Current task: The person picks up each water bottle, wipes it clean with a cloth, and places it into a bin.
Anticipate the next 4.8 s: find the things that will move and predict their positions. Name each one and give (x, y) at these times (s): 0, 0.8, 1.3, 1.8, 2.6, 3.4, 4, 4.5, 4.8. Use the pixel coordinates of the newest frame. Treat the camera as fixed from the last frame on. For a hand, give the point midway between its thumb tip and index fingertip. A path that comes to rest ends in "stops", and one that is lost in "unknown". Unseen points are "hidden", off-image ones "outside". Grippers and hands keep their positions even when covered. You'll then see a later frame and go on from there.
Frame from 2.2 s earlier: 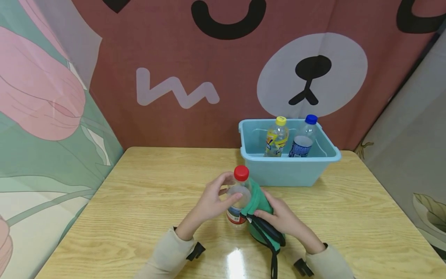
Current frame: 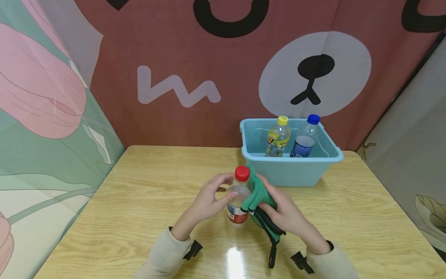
green cloth with black trim: (264, 206) (259, 214) (260, 213) (264, 210) (267, 203) (264, 205) (263, 215) stops
right hand: (260, 189) (257, 195) (258, 196) (264, 195) (266, 184) (259, 187) (259, 193) (258, 196) (261, 199)

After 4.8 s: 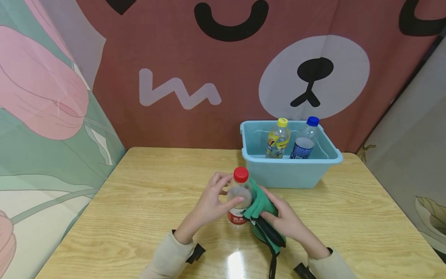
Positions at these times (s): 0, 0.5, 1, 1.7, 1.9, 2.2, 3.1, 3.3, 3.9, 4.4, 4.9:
green cloth with black trim: (265, 218) (267, 210) (268, 202) (267, 205) (267, 207) (267, 214) (283, 217) (296, 217) (321, 227) (315, 235) (314, 239)
right hand: (261, 199) (266, 193) (266, 186) (260, 186) (261, 188) (261, 192) (279, 200) (291, 202) (312, 212) (298, 225) (297, 231)

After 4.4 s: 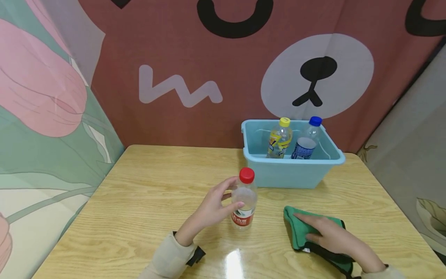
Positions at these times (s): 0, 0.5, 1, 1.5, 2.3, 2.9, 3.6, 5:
red-capped water bottle: (244, 199) (244, 200) (244, 200) (244, 199) (244, 198) (248, 170) (254, 126) (257, 135)
left hand: (244, 191) (244, 191) (245, 191) (244, 191) (243, 188) (246, 162) (251, 118) (257, 126)
right hand: (299, 226) (299, 232) (317, 196) (339, 171) (340, 156) stops

